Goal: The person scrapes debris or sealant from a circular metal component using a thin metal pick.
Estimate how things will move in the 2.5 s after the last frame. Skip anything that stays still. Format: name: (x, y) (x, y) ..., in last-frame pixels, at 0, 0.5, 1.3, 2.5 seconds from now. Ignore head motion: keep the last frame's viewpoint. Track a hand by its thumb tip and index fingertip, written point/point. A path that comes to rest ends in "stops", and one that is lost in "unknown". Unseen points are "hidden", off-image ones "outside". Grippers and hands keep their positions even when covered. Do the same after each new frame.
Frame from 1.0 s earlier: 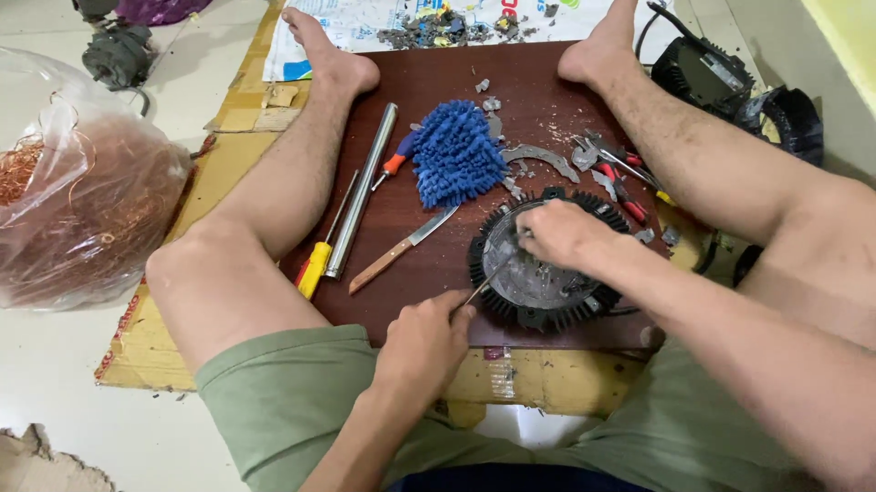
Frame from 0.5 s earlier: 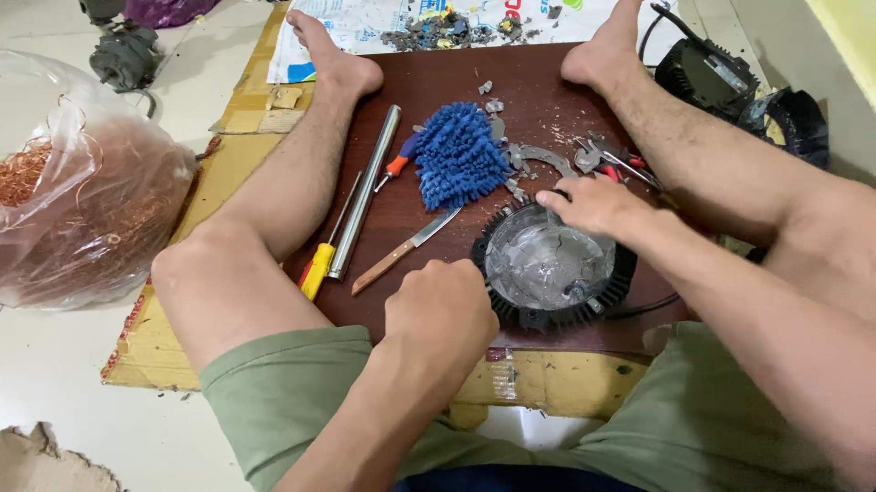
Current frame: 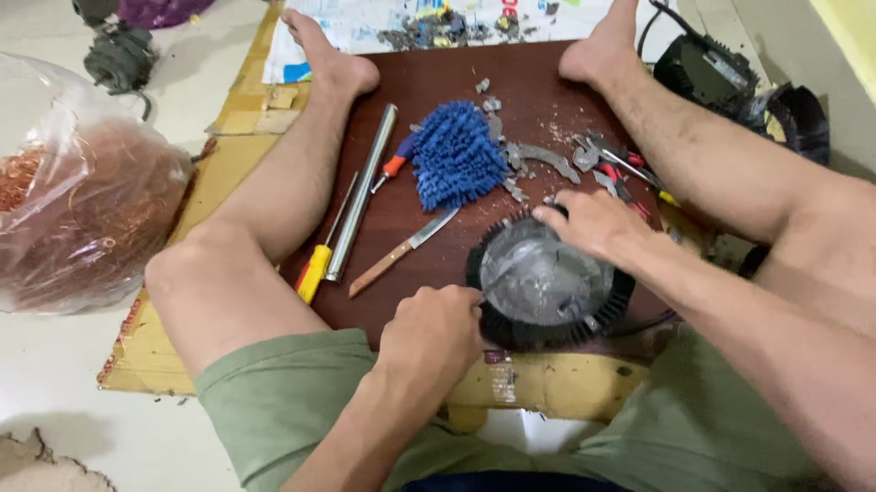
round black finned metal housing: (547, 279) (546, 267) (550, 257) (546, 265)
thin metal pick: (495, 280) (491, 277) (503, 260) (491, 286)
left hand: (466, 311)/(473, 313) (454, 332)/(467, 334) (482, 306)/(483, 300) (466, 312)/(475, 311)
right hand: (540, 204)/(553, 204) (558, 196)/(582, 204) (580, 195)/(602, 205) (566, 198)/(595, 214)

